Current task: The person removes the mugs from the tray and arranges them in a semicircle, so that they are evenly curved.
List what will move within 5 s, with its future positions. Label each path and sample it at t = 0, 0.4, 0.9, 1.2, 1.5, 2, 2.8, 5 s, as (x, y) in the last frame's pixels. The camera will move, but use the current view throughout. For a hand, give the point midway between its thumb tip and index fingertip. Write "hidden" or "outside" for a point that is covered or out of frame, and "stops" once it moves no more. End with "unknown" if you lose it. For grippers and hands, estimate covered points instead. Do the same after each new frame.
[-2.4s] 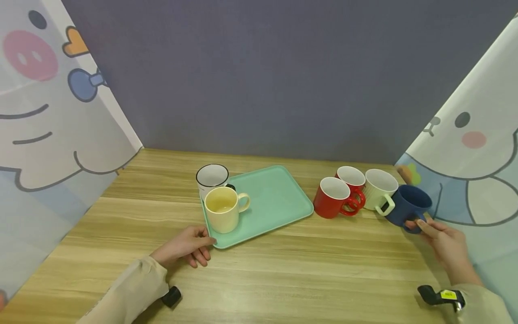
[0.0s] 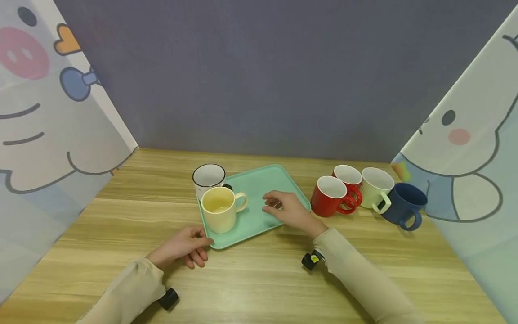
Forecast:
yellow mug: (219, 209) (219, 209) (220, 212) (220, 215) (222, 216) (238, 210) (287, 188) (438, 193)
right hand: (262, 206) (242, 199) (237, 209) (240, 214) (242, 219) (257, 216) (307, 201) (471, 220)

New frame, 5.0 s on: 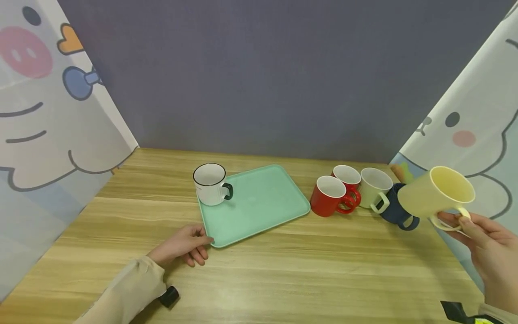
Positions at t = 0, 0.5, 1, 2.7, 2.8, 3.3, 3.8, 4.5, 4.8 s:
yellow mug: (435, 193) (446, 206) (455, 218) hidden (428, 228) stops

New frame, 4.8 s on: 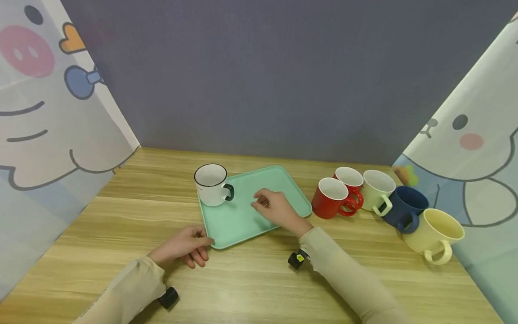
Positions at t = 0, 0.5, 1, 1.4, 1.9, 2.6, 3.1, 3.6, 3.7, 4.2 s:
white mug with black rim and handle: (211, 184) (211, 184) (211, 184) (211, 185) (213, 185) (227, 184) (246, 185) (267, 193) (276, 197) hidden
right hand: (251, 204) (226, 193) (221, 191) (217, 192) (220, 189) (237, 190) (259, 193) (284, 205) (294, 210) unknown

